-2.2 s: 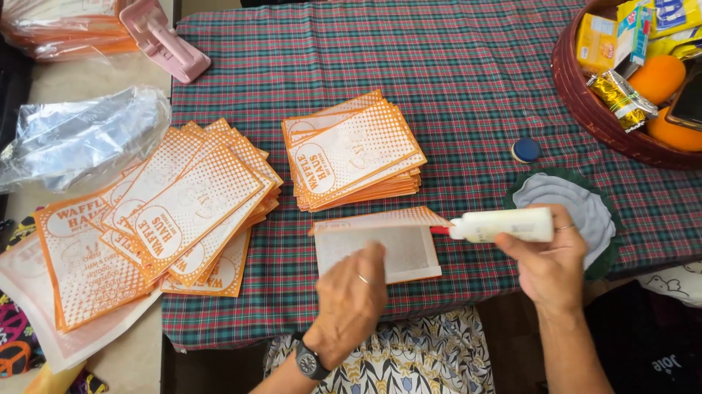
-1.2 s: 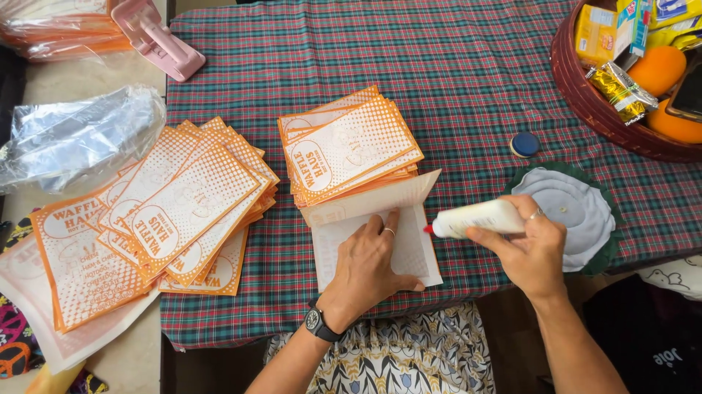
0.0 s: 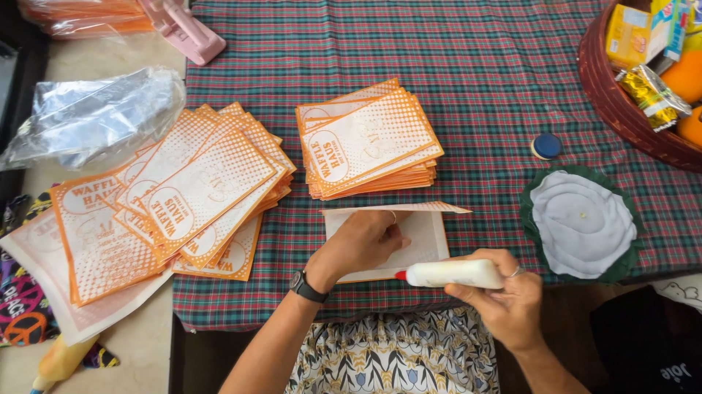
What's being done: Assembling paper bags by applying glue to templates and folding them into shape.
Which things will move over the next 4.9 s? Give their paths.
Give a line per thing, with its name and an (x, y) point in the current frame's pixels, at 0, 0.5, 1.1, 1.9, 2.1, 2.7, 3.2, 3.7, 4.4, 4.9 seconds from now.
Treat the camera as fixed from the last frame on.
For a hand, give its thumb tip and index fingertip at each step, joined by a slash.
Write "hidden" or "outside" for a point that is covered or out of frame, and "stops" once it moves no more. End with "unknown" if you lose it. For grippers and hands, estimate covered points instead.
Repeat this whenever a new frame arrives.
white glue bottle with red tip: (453, 275) (387, 271) (515, 222) (512, 223) (512, 223) (512, 223) (512, 223) (512, 223) (518, 225) (533, 214)
orange and white Waffle Haus paper bag: (387, 241) (384, 235) (389, 240) (388, 238) (388, 237) (387, 238) (385, 238) (367, 298) (219, 185) (219, 185)
orange and white Waffle Haus paper bag: (370, 140) (370, 140) (370, 140) (370, 140) (370, 140) (370, 140) (370, 140) (377, 158) (397, 230) (400, 229)
left hand: (403, 238)/(386, 244) (397, 228)/(412, 221) (357, 287)/(369, 272) (348, 282)/(366, 265) (349, 282)/(365, 263) (444, 253)/(433, 226) (307, 240)/(311, 205) (352, 293)/(365, 260) (395, 272)/(389, 242) (384, 221)/(387, 201)
right hand: (448, 289)/(465, 265) (396, 285)/(410, 258) (511, 224)/(516, 217) (442, 276)/(435, 267) (441, 271)/(432, 256) (447, 272)/(432, 206) (446, 264)/(433, 209) (423, 173)/(399, 166) (506, 230)/(539, 191) (542, 227)/(563, 201)

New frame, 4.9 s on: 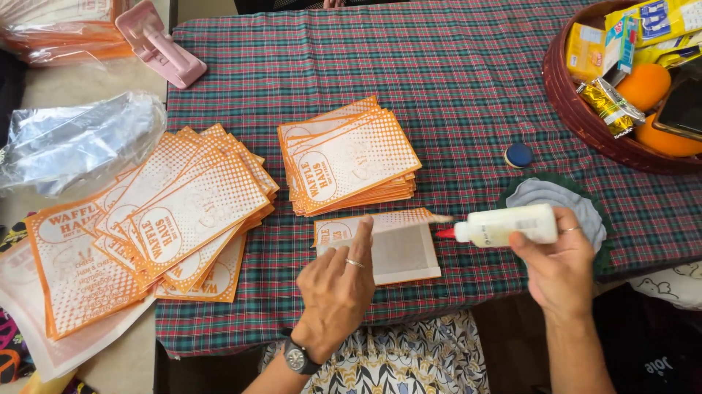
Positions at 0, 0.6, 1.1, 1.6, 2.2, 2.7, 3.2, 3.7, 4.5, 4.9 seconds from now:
white glue bottle with red tip: (505, 227) (476, 210) (479, 215) (492, 262) (509, 263) (474, 269) (370, 282) (501, 231) (494, 228) (494, 228)
orange and white Waffle Haus paper bag: (378, 247) (376, 249) (379, 247) (376, 244) (377, 238) (375, 238) (376, 233) (383, 250) (380, 246) (381, 244)
left hand: (364, 240)/(365, 221) (409, 271)/(394, 220) (415, 296)/(393, 218) (419, 301)/(396, 210) (416, 286)/(396, 210) (391, 277)/(394, 212) (383, 239)/(399, 220) (391, 320)/(390, 315) (342, 292)/(360, 272) (335, 286)/(356, 265)
right hand: (516, 237)/(534, 212) (470, 214)/(494, 197) (471, 220)/(494, 202) (490, 275)/(505, 249) (511, 277)/(530, 249) (474, 283)/(491, 259) (375, 298)/(382, 268) (505, 219)/(508, 195) (436, 285)/(426, 273) (437, 283)/(424, 272)

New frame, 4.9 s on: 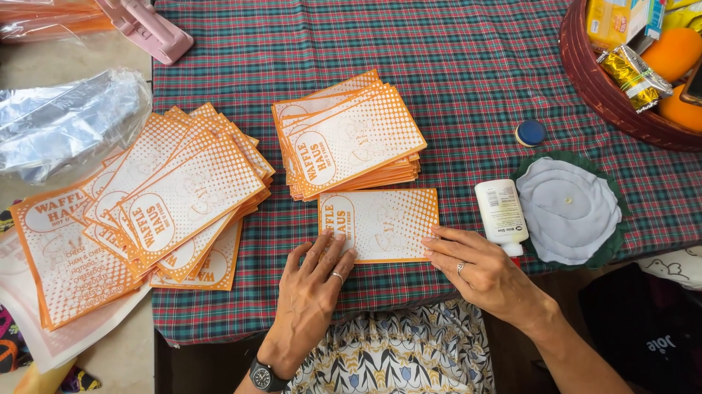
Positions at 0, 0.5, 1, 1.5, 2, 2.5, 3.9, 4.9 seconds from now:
orange and white Waffle Haus paper bag: (378, 225) (377, 227) (379, 225) (372, 241) (367, 249) (234, 228) (194, 193) (194, 193)
orange and white Waffle Haus paper bag: (358, 137) (358, 137) (358, 137) (358, 137) (358, 137) (376, 179) (382, 231) (386, 225)
left hand: (332, 269)/(353, 247) (341, 266)/(350, 250) (440, 242)/(421, 207) (317, 244)/(319, 213) (312, 245)/(312, 218) (180, 268)/(206, 214) (361, 216)/(355, 208) (432, 266)/(409, 223)
right hand: (437, 265)/(424, 253) (432, 262)/(421, 195) (436, 257)/(421, 195) (433, 274)/(410, 208) (408, 206)/(418, 188) (419, 212)/(400, 203) (511, 216)/(530, 196) (485, 224)/(504, 208)

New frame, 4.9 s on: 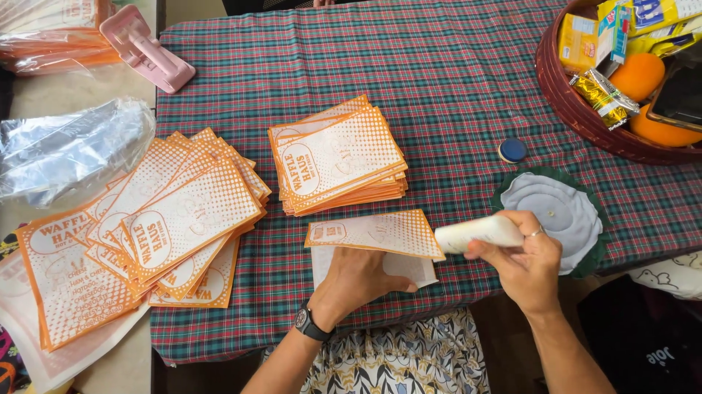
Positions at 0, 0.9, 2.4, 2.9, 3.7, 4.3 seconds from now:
white glue bottle with red tip: (478, 235) (481, 256) (495, 237) (487, 229) stops
left hand: (418, 282)/(395, 241) (411, 303)/(392, 212) (405, 311)/(408, 293) (340, 297)/(355, 281) (343, 296)/(352, 281) (432, 274)/(410, 232)
right hand: (467, 240)/(484, 225) (480, 267)/(493, 242) (506, 223)/(523, 190) (439, 279)/(433, 270) (425, 279)/(419, 249) (430, 282)/(416, 222)

